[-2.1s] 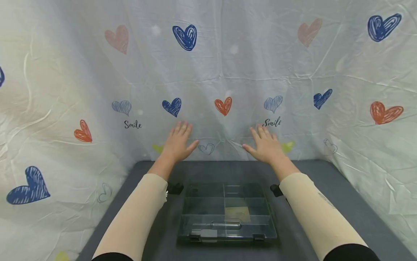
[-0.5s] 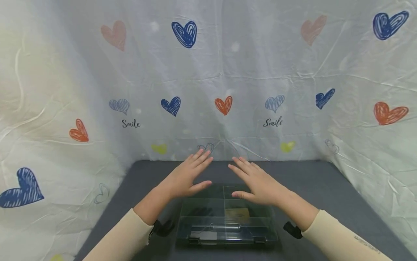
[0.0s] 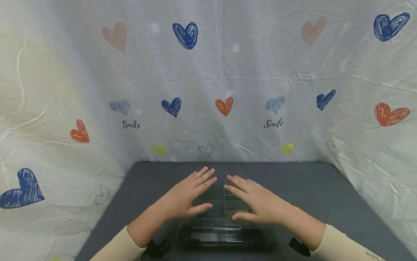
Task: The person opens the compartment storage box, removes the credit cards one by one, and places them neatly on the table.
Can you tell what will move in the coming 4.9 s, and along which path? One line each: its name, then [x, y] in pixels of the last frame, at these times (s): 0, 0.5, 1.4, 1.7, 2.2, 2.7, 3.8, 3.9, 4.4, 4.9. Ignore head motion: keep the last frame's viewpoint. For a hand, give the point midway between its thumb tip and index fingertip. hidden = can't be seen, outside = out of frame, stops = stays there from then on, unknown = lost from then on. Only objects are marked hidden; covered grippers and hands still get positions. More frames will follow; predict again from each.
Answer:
left hand: [212, 192] [210, 221] [199, 241] [196, 243] [193, 244] [195, 243] [195, 244] [194, 244] [191, 244] [194, 250]
right hand: [228, 202] [238, 226] [250, 244] [252, 246] [258, 247] [260, 246] [259, 254] [259, 253] [259, 252] [255, 251]

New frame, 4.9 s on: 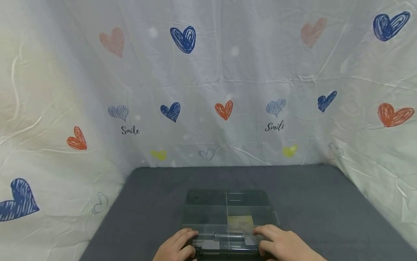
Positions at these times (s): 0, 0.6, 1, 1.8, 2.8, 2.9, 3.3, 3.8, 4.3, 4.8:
left hand: [196, 260] [199, 254] [200, 249] [199, 249] [186, 244] [185, 241] [179, 226] [178, 203] [178, 182] [176, 179]
right hand: [260, 259] [253, 250] [253, 250] [257, 247] [262, 239] [263, 237] [273, 224] [278, 205] [274, 184] [275, 175]

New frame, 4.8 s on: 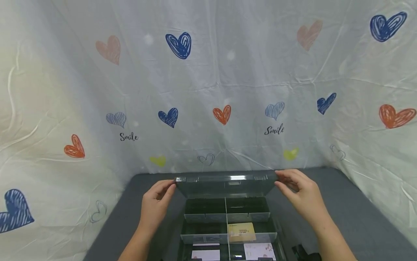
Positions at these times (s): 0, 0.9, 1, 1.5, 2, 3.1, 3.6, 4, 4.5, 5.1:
left hand: [174, 185] [182, 190] [182, 191] [184, 194] [188, 197] [190, 203] [188, 205] [190, 202] [187, 219] [187, 223]
right hand: [274, 179] [269, 179] [268, 182] [266, 185] [263, 189] [262, 190] [261, 192] [262, 193] [260, 201] [251, 230]

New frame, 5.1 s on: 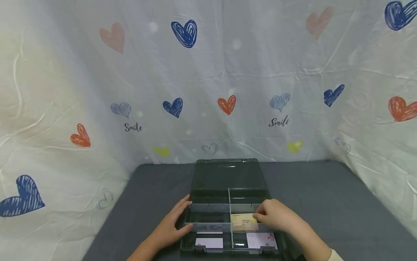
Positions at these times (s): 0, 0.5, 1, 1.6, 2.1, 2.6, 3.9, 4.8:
yellow credit card: [244, 222] [244, 222] [244, 220] [242, 215] [244, 214] [245, 210] [267, 194] [292, 195]
right hand: [254, 221] [256, 219] [256, 219] [246, 211] [247, 209] [250, 204] [277, 189] [302, 190]

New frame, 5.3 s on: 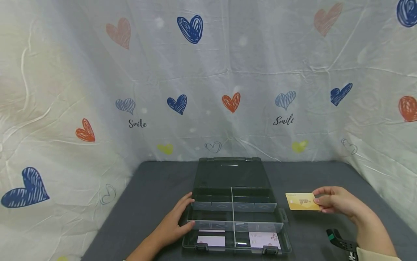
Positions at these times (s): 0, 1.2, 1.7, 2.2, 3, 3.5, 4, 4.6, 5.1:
yellow credit card: [304, 202] [300, 210] stops
right hand: [313, 198] [308, 209] [310, 210] unknown

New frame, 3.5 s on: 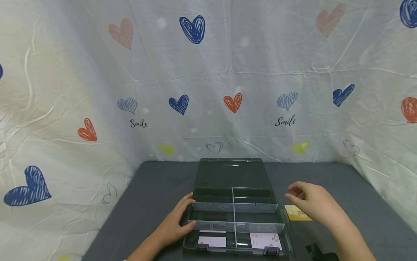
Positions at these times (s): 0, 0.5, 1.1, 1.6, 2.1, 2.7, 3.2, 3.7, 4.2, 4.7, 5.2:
black credit card: [214, 220] [214, 220] [214, 220] [214, 220] [214, 220] [214, 220] [214, 220] [209, 217] [208, 217] [204, 214] [199, 213]
right hand: [285, 196] [265, 201] [248, 206] [230, 208] [220, 208] [216, 215] [217, 216] [213, 214] [211, 214] [207, 209] [200, 207]

